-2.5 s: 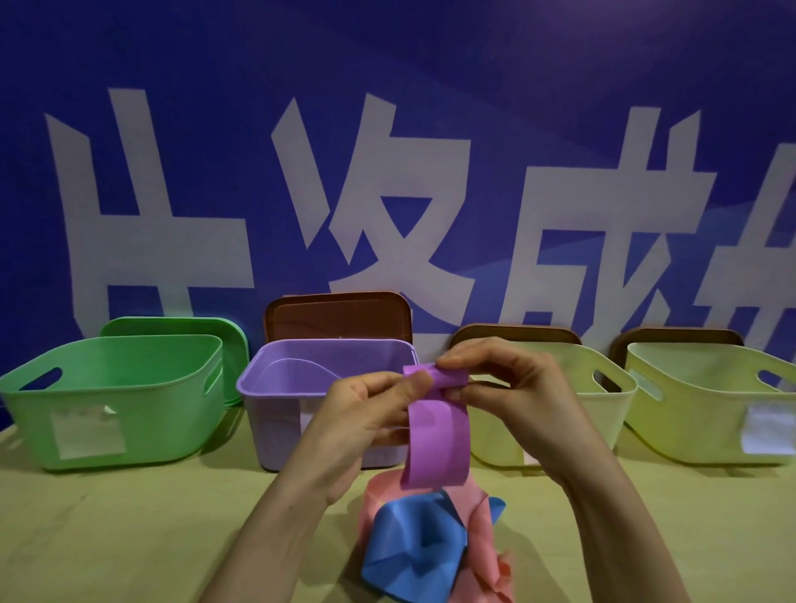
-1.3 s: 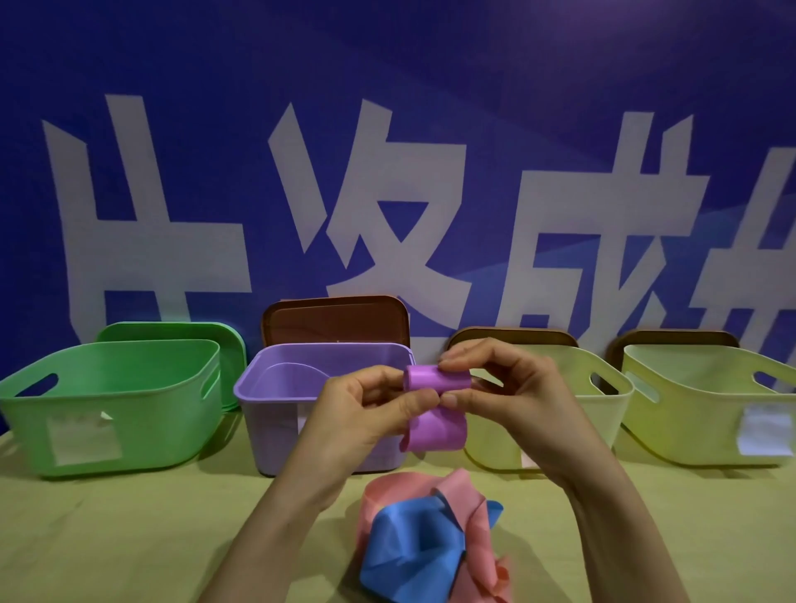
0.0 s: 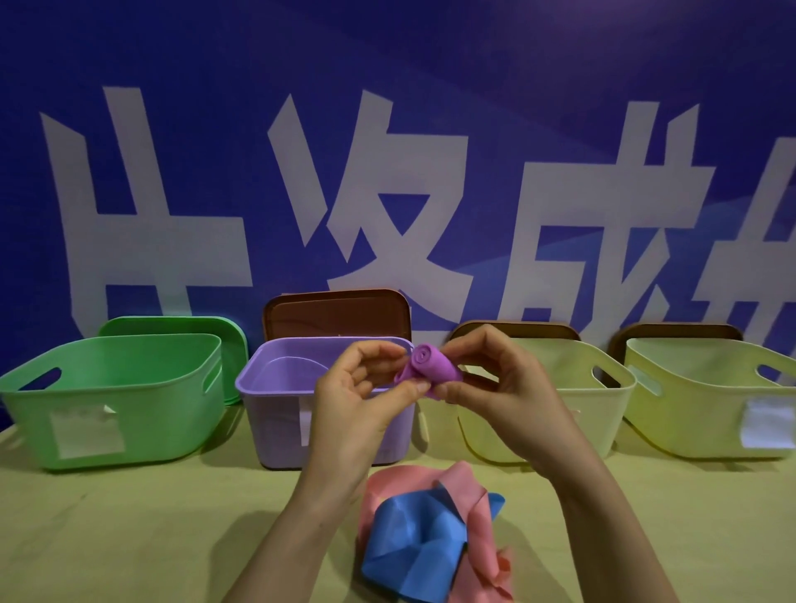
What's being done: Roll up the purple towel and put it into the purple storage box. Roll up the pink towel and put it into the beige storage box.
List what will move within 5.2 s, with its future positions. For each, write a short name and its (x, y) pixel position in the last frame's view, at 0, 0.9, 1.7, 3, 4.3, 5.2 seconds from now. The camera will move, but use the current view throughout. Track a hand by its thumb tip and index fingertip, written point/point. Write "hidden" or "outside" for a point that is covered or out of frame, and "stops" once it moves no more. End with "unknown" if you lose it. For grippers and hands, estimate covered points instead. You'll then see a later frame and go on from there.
purple towel strip: (430, 366) (425, 368) (342, 340) (339, 400) (342, 390) hidden
pink towel strip: (470, 516) (470, 516) hidden hidden (474, 508) (447, 427)
blue towel strip: (415, 542) (415, 542) (415, 542) (415, 542) (415, 542) (477, 501)
left hand: (428, 386)/(407, 350) (410, 383)/(409, 345) (303, 361)/(304, 353) (319, 401)/(327, 402) (426, 514)/(400, 457) (395, 329)/(413, 318)
right hand: (435, 391)/(443, 362) (425, 393)/(443, 362) (341, 356)/(346, 343) (335, 406)/(341, 404) (464, 481)/(463, 467) (498, 342)/(477, 371)

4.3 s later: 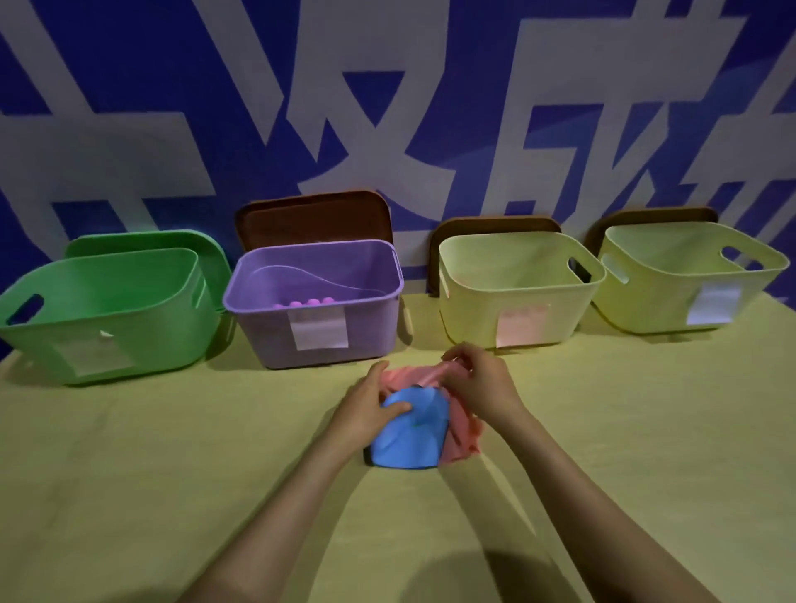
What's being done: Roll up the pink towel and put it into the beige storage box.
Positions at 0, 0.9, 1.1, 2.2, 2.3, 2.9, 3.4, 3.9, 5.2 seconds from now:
pink towel strip: (450, 398) (423, 354) (428, 348) (442, 379) (432, 376) (439, 356) (415, 396) (408, 358) (483, 452)
blue towel strip: (412, 428) (451, 385) (440, 411) (448, 368) (442, 370) (388, 407) stops
left hand: (412, 398)/(387, 354) (372, 258)/(390, 248) (382, 262)/(398, 277) (406, 285)/(416, 263) (414, 278)/(420, 259) (379, 278)/(383, 255) (315, 274)/(311, 260) (308, 262)/(306, 245) (484, 216)/(468, 183)
right hand: (443, 373)/(443, 361) (477, 257)/(456, 283) (472, 280)/(452, 307) (481, 321)/(486, 302) (474, 331)/(474, 318) (496, 318)/(494, 286) (511, 369)/(478, 321) (483, 364)/(480, 360) (497, 169)/(483, 172)

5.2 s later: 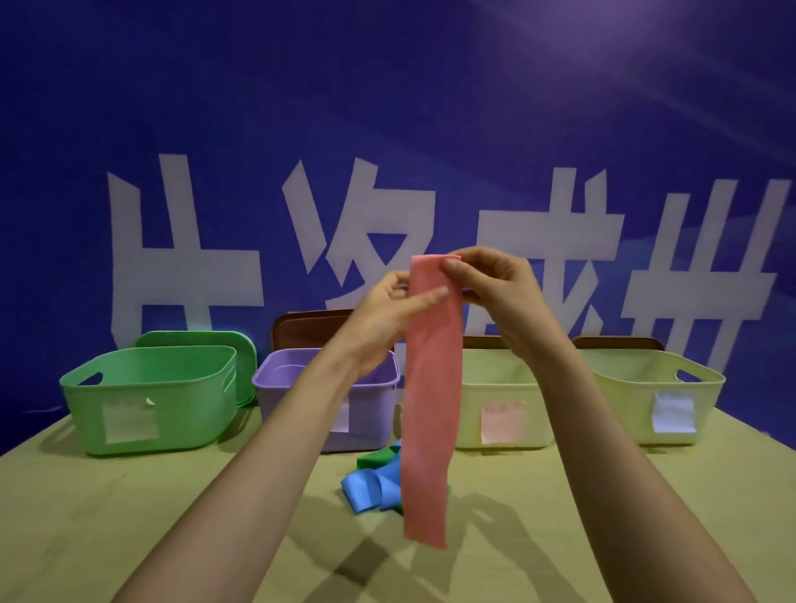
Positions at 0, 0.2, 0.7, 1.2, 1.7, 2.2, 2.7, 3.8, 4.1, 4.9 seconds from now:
pink towel strip: (432, 398) (428, 407) (434, 405) (413, 447) (406, 449) (402, 427) (403, 421) (405, 418) (405, 419) (397, 411)
left hand: (442, 290)/(436, 278) (452, 387)/(458, 383) (425, 374)/(432, 362) (405, 350)/(410, 349) (398, 364)/(403, 360) (398, 362)/(405, 359) (399, 350)/(407, 349) (407, 363)/(405, 348) (404, 357)/(400, 343) (403, 354)/(407, 346)
right hand: (446, 263)/(439, 264) (445, 263)/(437, 265) (443, 295)/(433, 299) (415, 340)/(409, 342) (405, 363)/(401, 360) (410, 355)/(400, 351) (412, 347)/(404, 339) (411, 360)/(414, 343) (407, 363)/(410, 339) (414, 351)/(407, 340)

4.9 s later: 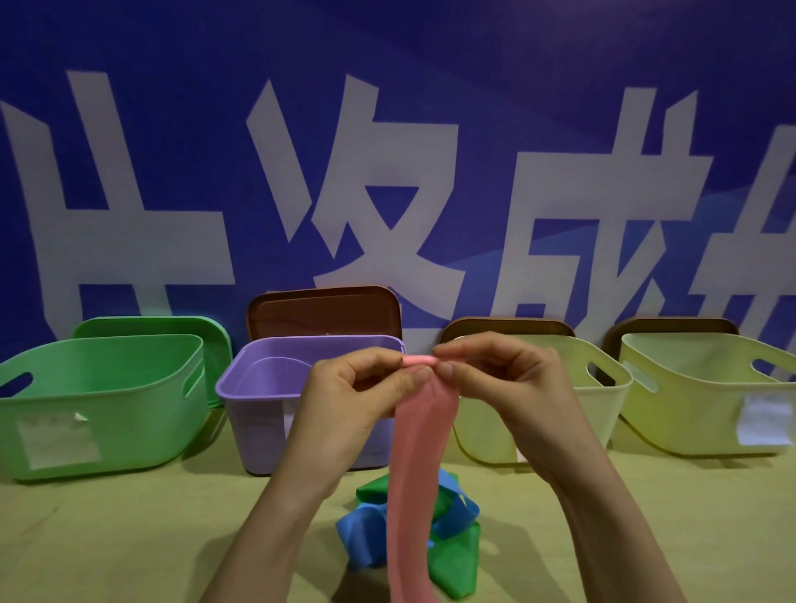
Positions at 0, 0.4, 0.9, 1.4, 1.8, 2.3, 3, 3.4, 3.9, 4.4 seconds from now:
pink towel strip: (417, 470) (423, 466) (441, 469) (425, 466) (420, 468) (433, 451) (419, 449) (429, 463) (421, 451) (419, 444)
left hand: (425, 374)/(429, 357) (417, 365)/(428, 356) (422, 378)/(428, 359) (431, 378)/(438, 357) (417, 364)/(427, 353) (431, 383)/(437, 370) (429, 388)/(430, 369) (422, 368)/(433, 360) (415, 373)/(428, 357) (428, 388)/(434, 375)
right hand: (442, 371)/(430, 351) (433, 380)/(425, 341) (446, 382)/(430, 361) (447, 373)/(436, 352) (433, 386)/(428, 345) (450, 357)/(432, 344) (437, 373)/(433, 351) (444, 374)/(434, 351) (438, 367)/(419, 356) (444, 372)/(432, 347)

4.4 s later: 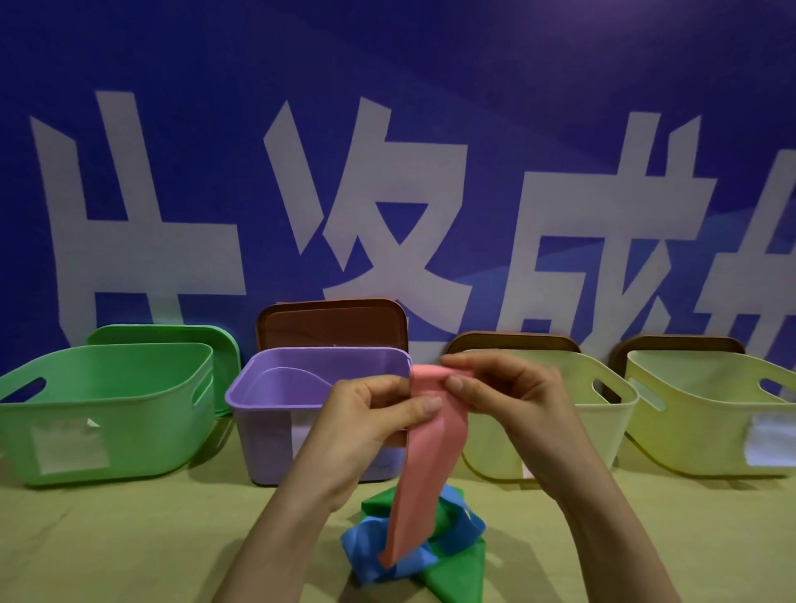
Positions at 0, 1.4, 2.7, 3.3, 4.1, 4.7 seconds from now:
pink towel strip: (428, 458) (442, 457) (445, 453) (435, 440) (439, 425) (440, 422)
left hand: (437, 402)/(443, 389) (440, 406)/(449, 391) (440, 405)/(447, 386) (431, 385)/(443, 381) (442, 406)/(447, 386) (432, 384)/(449, 381)
right hand: (454, 387)/(443, 362) (451, 394)/(445, 367) (457, 384)/(442, 364) (445, 403)/(436, 378) (450, 395)/(442, 369) (445, 404)/(436, 375)

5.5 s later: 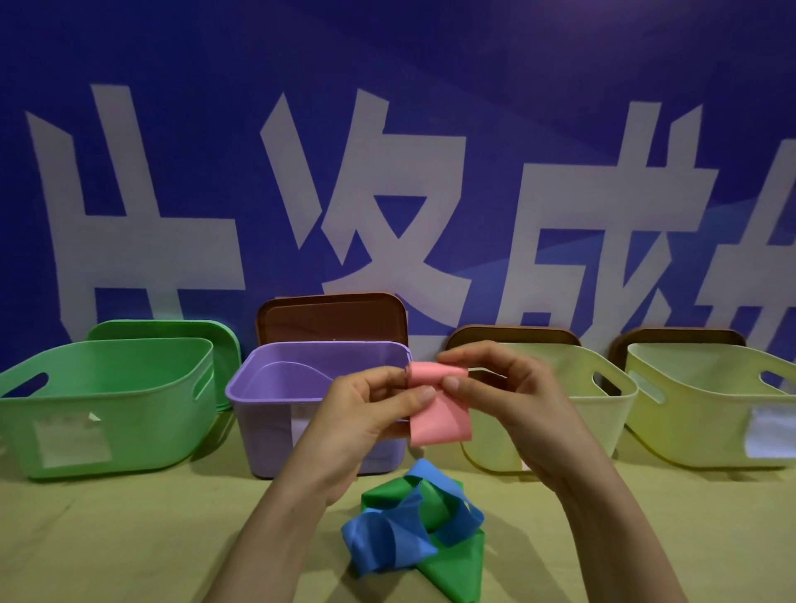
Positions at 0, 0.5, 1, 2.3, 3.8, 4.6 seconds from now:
pink towel strip: (438, 402) (435, 395) (435, 387) (427, 367) (508, 402) (502, 404)
left hand: (431, 396)/(437, 375) (421, 373)/(432, 373) (431, 386)/(429, 369) (427, 383)/(423, 370) (498, 404)/(495, 412) (489, 386)/(495, 396)
right hand: (445, 384)/(437, 362) (437, 396)/(434, 355) (439, 384)/(435, 370) (437, 377)/(434, 351) (503, 410)/(512, 406) (500, 391)/(508, 393)

